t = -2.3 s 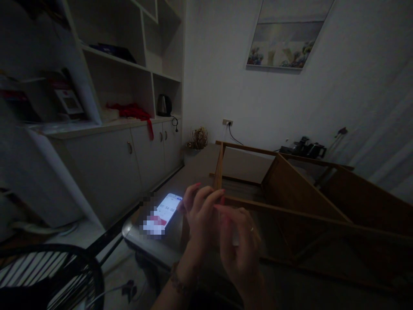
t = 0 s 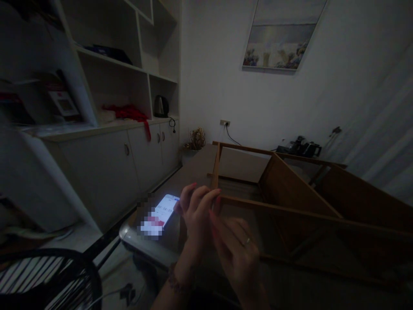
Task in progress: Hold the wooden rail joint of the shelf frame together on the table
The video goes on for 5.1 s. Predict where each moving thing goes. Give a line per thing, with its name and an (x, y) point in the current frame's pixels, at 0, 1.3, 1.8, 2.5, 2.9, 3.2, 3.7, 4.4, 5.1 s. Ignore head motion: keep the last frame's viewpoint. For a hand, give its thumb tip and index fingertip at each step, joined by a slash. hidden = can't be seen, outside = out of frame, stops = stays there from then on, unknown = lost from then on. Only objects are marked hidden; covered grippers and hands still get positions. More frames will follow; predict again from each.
right hand: (217, 231)/(210, 214) (222, 215)/(211, 204) (218, 228)/(201, 218) (205, 218)/(207, 223) (220, 219)/(208, 210) (217, 229)/(206, 207) (222, 228)/(205, 211) (203, 224)/(202, 220) (204, 218)/(212, 208)

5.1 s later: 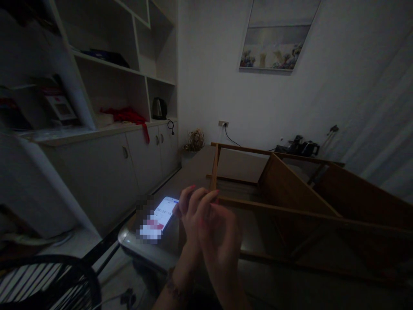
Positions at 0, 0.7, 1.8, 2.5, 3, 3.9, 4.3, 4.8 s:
right hand: (203, 220)/(211, 209) (207, 220)/(210, 208) (211, 218)/(211, 233) (211, 220)/(215, 226) (215, 225)/(211, 220) (207, 220)/(204, 219) (211, 220)/(209, 217) (208, 223)/(205, 227)

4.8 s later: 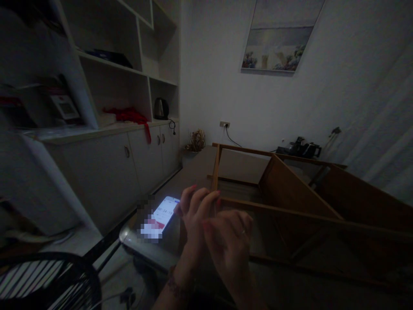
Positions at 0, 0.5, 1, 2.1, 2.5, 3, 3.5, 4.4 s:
right hand: (209, 223)/(206, 227) (219, 230)/(212, 222) (211, 220)/(205, 221) (212, 223)/(208, 233) (212, 225)/(211, 222) (218, 229)/(215, 221) (209, 220)/(203, 226) (205, 227)/(196, 220)

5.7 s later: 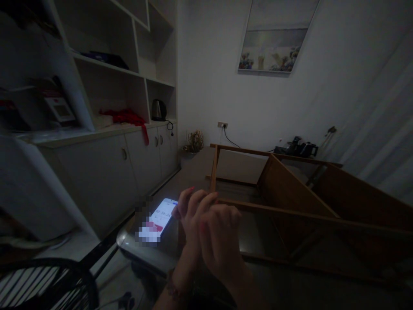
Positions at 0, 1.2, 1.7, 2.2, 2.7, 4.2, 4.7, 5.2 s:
right hand: (204, 224)/(200, 228) (213, 227)/(209, 224) (216, 231)/(206, 228) (219, 226)/(210, 227) (203, 224)/(206, 235) (217, 231)/(214, 234) (204, 231)/(209, 230) (209, 238)/(198, 227)

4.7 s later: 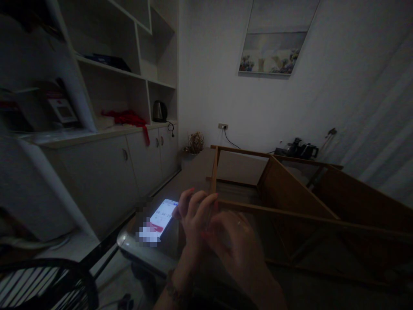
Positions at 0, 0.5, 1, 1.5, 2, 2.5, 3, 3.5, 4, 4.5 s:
right hand: (204, 231)/(209, 231) (209, 239)/(198, 227) (198, 227)/(199, 226) (211, 232)/(198, 222) (209, 233)/(196, 224) (198, 229)/(203, 229) (217, 226)/(207, 217) (214, 235)/(200, 230) (208, 222)/(200, 216) (213, 229)/(201, 224)

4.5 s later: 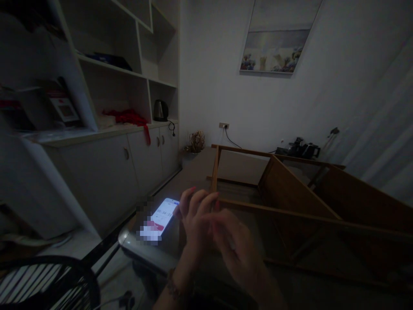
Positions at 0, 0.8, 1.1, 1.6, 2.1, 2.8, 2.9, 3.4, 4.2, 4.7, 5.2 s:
right hand: (214, 228)/(202, 224) (207, 224)/(204, 226) (220, 220)/(211, 209) (210, 232)/(198, 223) (204, 230)/(201, 225) (204, 225)/(201, 224) (204, 226)/(203, 225) (204, 220)/(211, 226) (212, 221)/(210, 232) (212, 221)/(209, 229) (215, 225)/(216, 220)

